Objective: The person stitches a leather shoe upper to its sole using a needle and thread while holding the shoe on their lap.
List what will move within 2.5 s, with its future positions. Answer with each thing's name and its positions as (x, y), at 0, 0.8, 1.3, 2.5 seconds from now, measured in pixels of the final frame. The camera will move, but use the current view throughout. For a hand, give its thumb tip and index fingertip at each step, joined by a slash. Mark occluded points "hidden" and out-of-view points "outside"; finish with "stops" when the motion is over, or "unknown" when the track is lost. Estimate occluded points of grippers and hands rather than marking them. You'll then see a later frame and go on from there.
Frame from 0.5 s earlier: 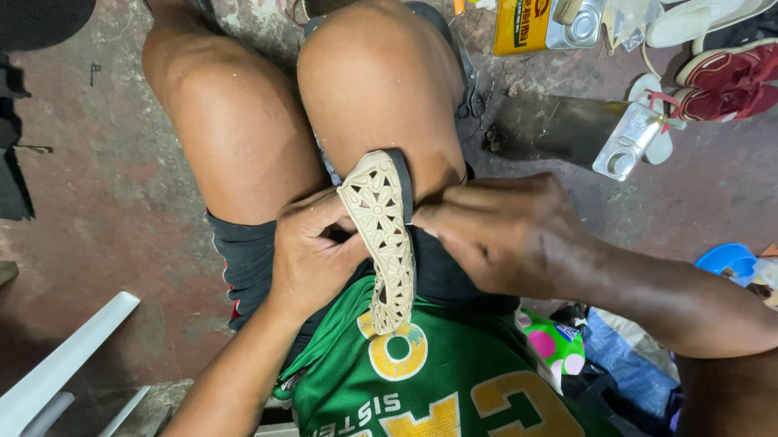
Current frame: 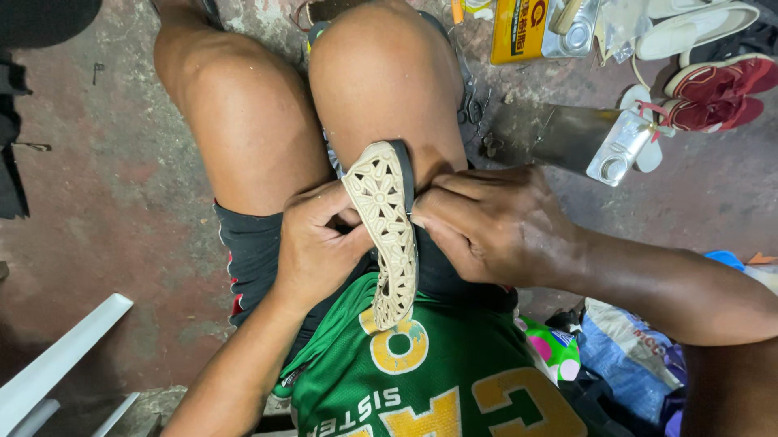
beige cutout flat shoe: (387, 228) (413, 243) (400, 246) (376, 238)
stitching awl needle: (413, 215) (491, 169) (491, 197) hidden
thin sewing thread: hidden (323, 252) (370, 251) hidden
left hand: (393, 218)/(389, 190) (213, 265)/(176, 249) (352, 270)/(338, 264) (368, 242)/(370, 237)
right hand: (428, 220)/(427, 214) (463, 215)/(457, 210) (458, 213)/(453, 207) (409, 243)/(422, 231)

